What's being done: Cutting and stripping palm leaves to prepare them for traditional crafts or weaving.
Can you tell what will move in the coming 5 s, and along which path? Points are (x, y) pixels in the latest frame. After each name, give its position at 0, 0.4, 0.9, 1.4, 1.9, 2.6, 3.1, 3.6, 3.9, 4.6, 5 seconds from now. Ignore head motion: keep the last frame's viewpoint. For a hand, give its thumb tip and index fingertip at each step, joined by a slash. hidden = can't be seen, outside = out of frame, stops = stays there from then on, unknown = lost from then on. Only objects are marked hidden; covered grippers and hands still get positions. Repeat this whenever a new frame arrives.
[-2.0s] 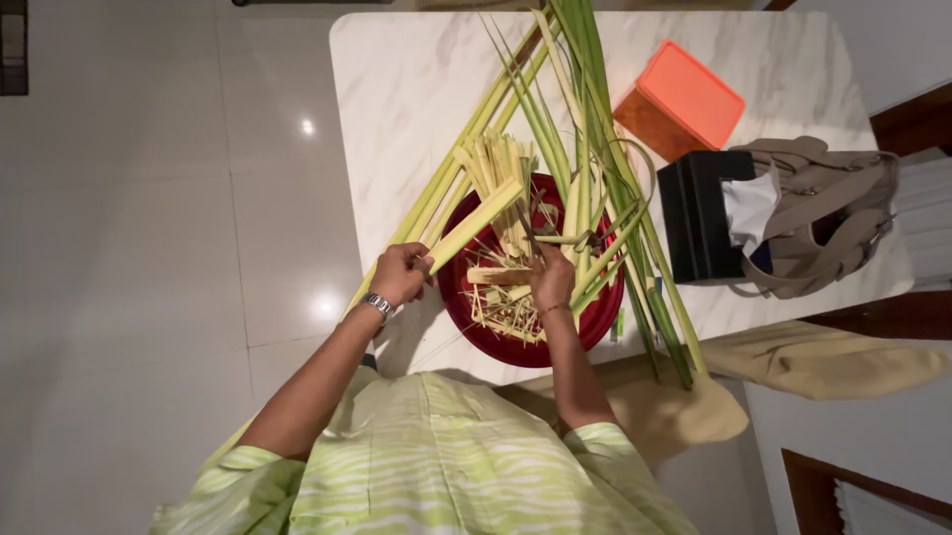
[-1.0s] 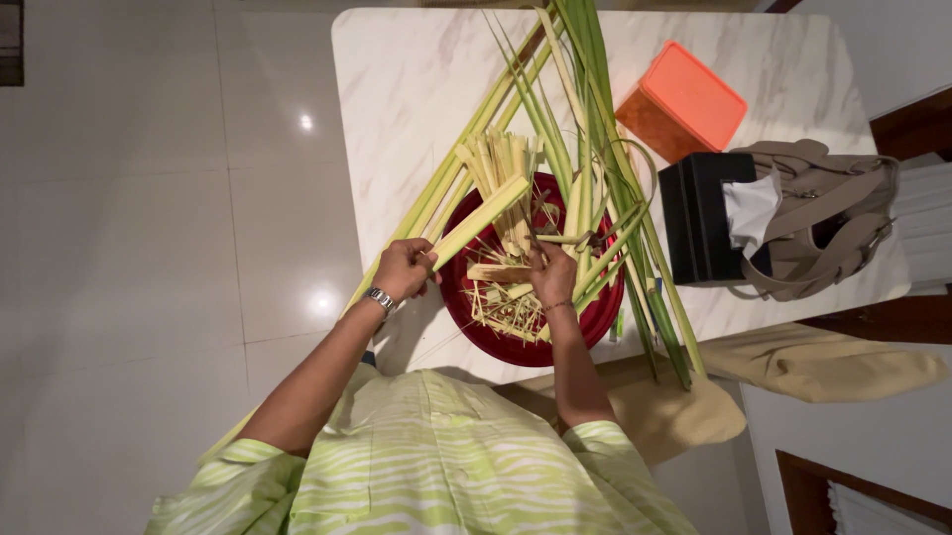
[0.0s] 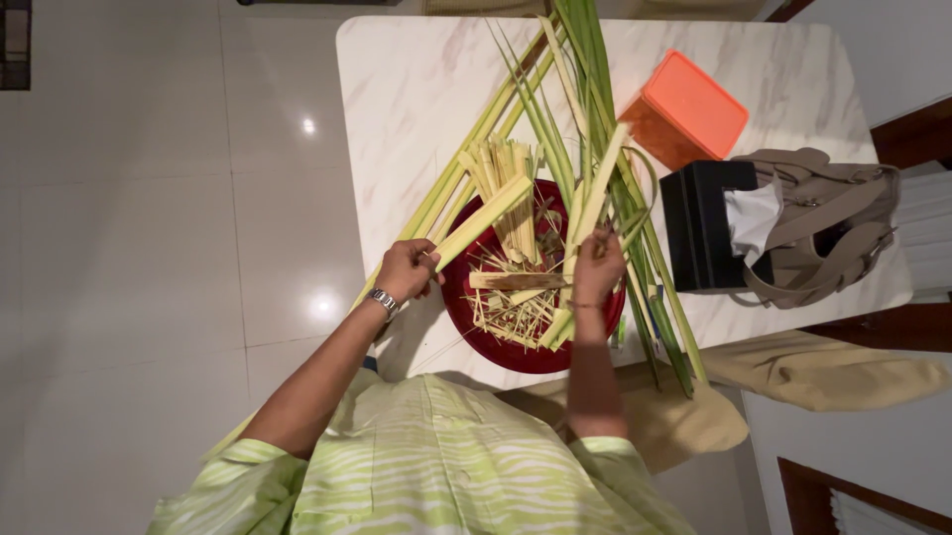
small knife: (602, 238) (572, 260) (625, 185) (631, 191) (641, 194) (650, 195) (635, 194) (555, 241) (504, 271) (492, 281) (496, 284)
long pale palm leaf: (437, 257) (444, 247) (464, 280) (458, 286) (457, 296) (452, 302) (448, 294) (428, 254) (454, 273) (455, 283) (458, 289)
pale yellow leaf strip: (598, 193) (531, 317) (539, 244) (533, 259) (531, 261) (536, 258) (532, 261) (530, 204) stops
left hand: (437, 253)/(441, 259) (445, 240)/(451, 238) (483, 269)/(492, 276) (481, 277)/(485, 285) (486, 277)/(488, 287) (475, 300)/(480, 302) (467, 293)/(471, 295) (438, 259)/(440, 265) (477, 274)/(480, 277) (488, 285)/(486, 289) (488, 282)/(491, 287)
right hand: (589, 236)/(589, 230) (575, 275)/(572, 264) (587, 214)/(603, 199) (589, 216)/(600, 207) (589, 214)/(599, 208) (599, 210)/(608, 206) (593, 211)/(600, 206) (593, 234)/(597, 235) (522, 281)/(503, 269) (505, 295)/(493, 279) (506, 301)/(498, 277)

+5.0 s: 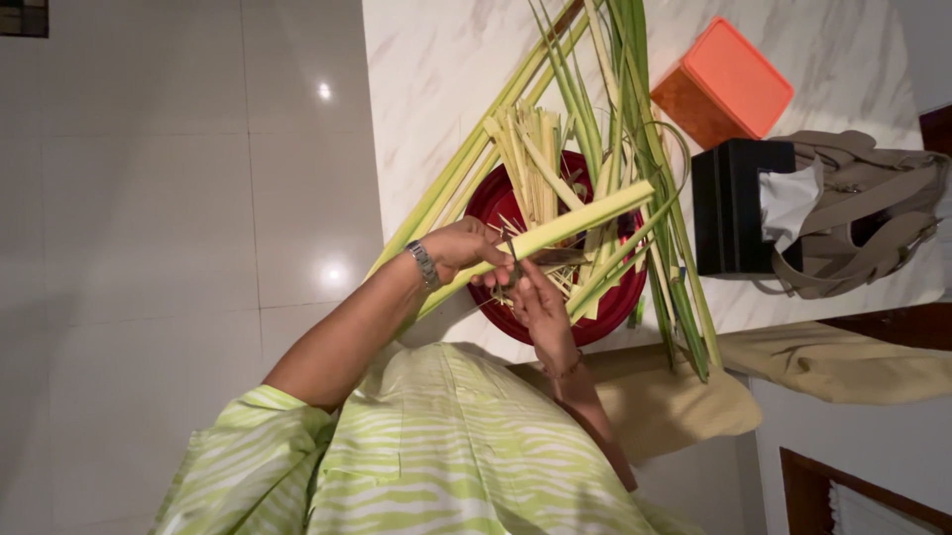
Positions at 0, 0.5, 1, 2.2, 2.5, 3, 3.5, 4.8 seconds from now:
small knife: (515, 262) (517, 260) (520, 270) (512, 254) (525, 234) (579, 264) (613, 254) (633, 219)
long pale palm leaf: (476, 265) (472, 273) (452, 281) (422, 285) (390, 303) (413, 283) (433, 267) (459, 308)
short yellow-green leaf piece: hidden hidden hidden (548, 268) (550, 267) (546, 264) (530, 277) (534, 267)
left hand: (507, 259)/(510, 264) (504, 253)/(507, 263) (497, 264)/(505, 268) (492, 254)/(491, 257) (502, 254)/(490, 245) (487, 257)/(482, 263) (497, 243)/(499, 247) (525, 249)/(537, 258)
right hand: (524, 280)/(516, 255) (525, 288)/(525, 258) (523, 277)/(529, 250) (524, 258)/(528, 244) (499, 260)/(502, 252) (564, 287)/(578, 268) (589, 274)/(588, 271) (576, 234)/(596, 220)

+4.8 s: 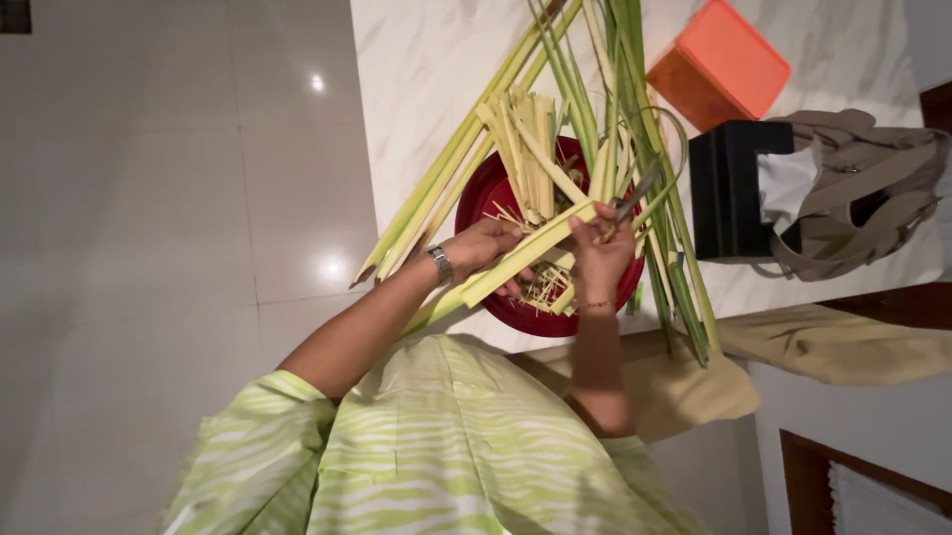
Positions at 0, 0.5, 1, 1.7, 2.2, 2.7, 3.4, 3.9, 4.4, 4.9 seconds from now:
small knife: (628, 201) (680, 200) (682, 202) (518, 244) (501, 248) (502, 246) (501, 252) (499, 249) (502, 262) (512, 239)
long pale palm leaf: (454, 297) (466, 278) (469, 278) (471, 253) (465, 256) (465, 252) (471, 261) (463, 263) (427, 290) (359, 263)
short yellow-green leaf piece: (528, 253) (565, 238) (565, 239) (566, 214) (572, 221) (578, 222) (589, 224) (551, 213) (546, 256) (541, 280)
left hand: (518, 234)/(532, 244) (492, 272)/(498, 278) (495, 267)/(494, 275) (493, 251)/(492, 262) (493, 251)/(490, 266) (491, 251)/(490, 263) (491, 252)/(495, 258) (489, 240)/(495, 256) (495, 263)/(498, 269) (510, 263)/(503, 254)
right hand: (570, 218)/(590, 203) (616, 213)/(641, 204) (616, 214)/(641, 204) (532, 255)/(508, 251) (515, 266)/(501, 244) (513, 265)/(499, 246) (512, 271)/(498, 264) (510, 277)/(508, 249) (513, 274)/(510, 251) (523, 256)/(515, 249)

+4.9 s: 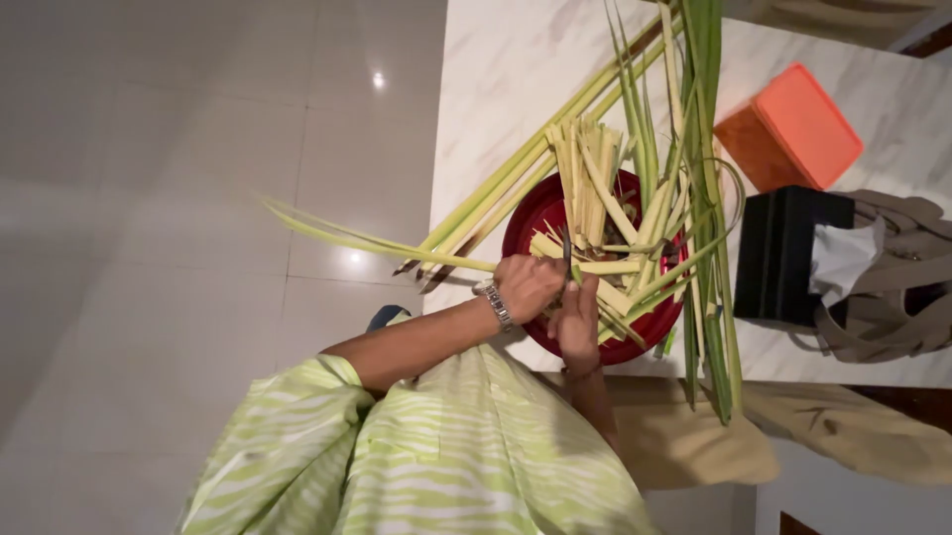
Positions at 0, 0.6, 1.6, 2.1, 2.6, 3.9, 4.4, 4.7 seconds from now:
small knife: (567, 260) (569, 265) (754, 365) (725, 389) (657, 300) (531, 221) (527, 217) (560, 215)
long pale palm leaf: (416, 253) (404, 232) (690, 285) (702, 281) (691, 226) (688, 247) stops
short yellow-green leaf piece: (607, 305) (611, 282) stops
long yellow-green palm leaf: (533, 152) (533, 152) (533, 152) (533, 152) (547, 160) (553, 155) (568, 104) (492, 177)
left hand: (558, 282)/(552, 273) (545, 274)/(539, 265) (505, 193)/(525, 165) (479, 234)/(467, 203) (474, 222)/(467, 211) (495, 186)/(502, 191) (528, 163)/(528, 150) (470, 125)/(471, 144)
right hand: (576, 278)/(567, 270) (573, 269)/(565, 274) (712, 334)/(719, 337) (682, 339)/(680, 341) (643, 300)/(670, 292) (504, 222)/(506, 219) (489, 234)/(498, 226) (520, 220)/(523, 216)

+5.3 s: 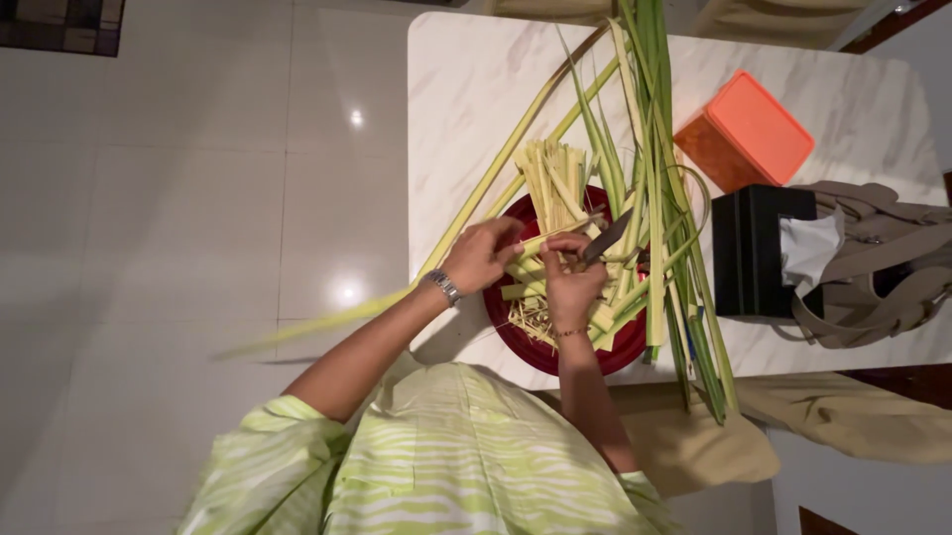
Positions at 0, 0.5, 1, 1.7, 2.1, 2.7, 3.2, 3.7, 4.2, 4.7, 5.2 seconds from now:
small knife: (601, 242) (562, 259) (552, 263) (548, 270) (550, 270) (553, 276) (560, 279) (559, 281) (560, 280) (634, 266) (642, 270)
long yellow-green palm leaf: (424, 291) (447, 285) (457, 286) (410, 310) (417, 304) (424, 289) (397, 281) (393, 283) (398, 287) (394, 327) (442, 319)
left hand: (524, 236)/(518, 225) (520, 252)/(523, 247) (533, 252)/(536, 262) (529, 271)/(530, 279) (520, 270)/(520, 279) (526, 272)/(514, 286) (525, 272)/(515, 287) (516, 273)/(514, 280) (519, 274)/(515, 284) (553, 294)/(547, 291) (551, 272)/(552, 270)
right hand: (543, 245)/(551, 244) (576, 274)/(559, 256) (560, 283)/(558, 254) (553, 295)/(557, 254) (557, 297)/(560, 251) (561, 300)/(560, 270) (573, 298)/(567, 275) (572, 302)/(569, 283) (576, 300)/(571, 279) (583, 274)/(580, 277) (593, 267)/(588, 281)

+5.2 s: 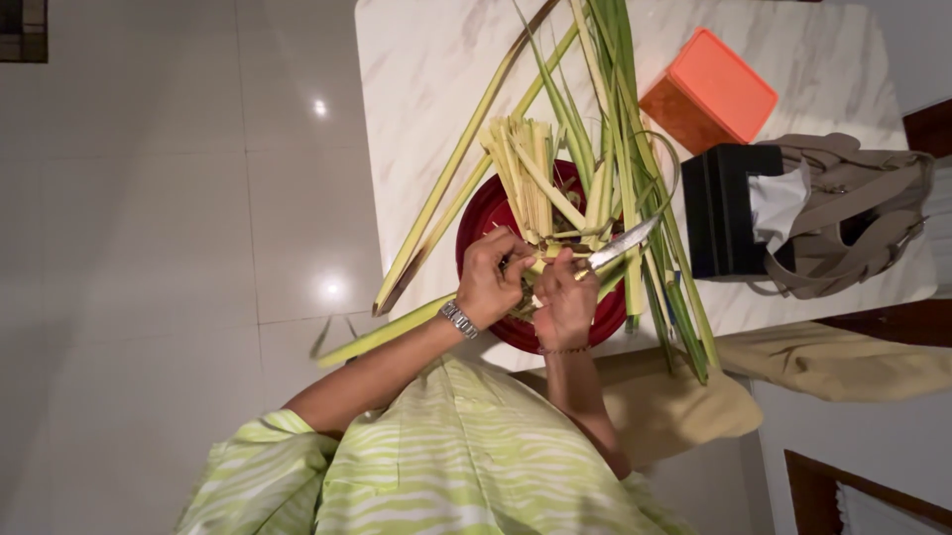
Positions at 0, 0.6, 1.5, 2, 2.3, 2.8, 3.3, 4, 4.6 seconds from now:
small knife: (616, 248) (638, 257) (693, 284) (680, 254) (657, 268) (680, 254) (710, 236) (691, 220) (677, 222)
short yellow-green leaf piece: hidden (545, 271) (545, 271) (545, 271) (545, 271) (549, 260) (630, 259) (616, 251) (590, 247)
long yellow-green palm leaf: (416, 317) (430, 292) (494, 170) (421, 242) (403, 246) (452, 226) (433, 268) (456, 285) (463, 290)
left hand: (524, 258)/(525, 256) (516, 283)/(498, 270) (432, 225)/(418, 239) (448, 238)/(420, 249) (451, 243)/(425, 253) (425, 256)/(450, 227) (453, 266)/(470, 257) (493, 283)/(501, 270) (512, 272)/(507, 282)
right hand: (567, 249)/(563, 264) (597, 254)/(596, 266) (744, 262)/(729, 261) (639, 266)/(631, 261) (625, 262)/(617, 258) (580, 292)/(586, 282) (650, 257)/(676, 231) (642, 235)/(652, 233) (616, 230)/(634, 224)

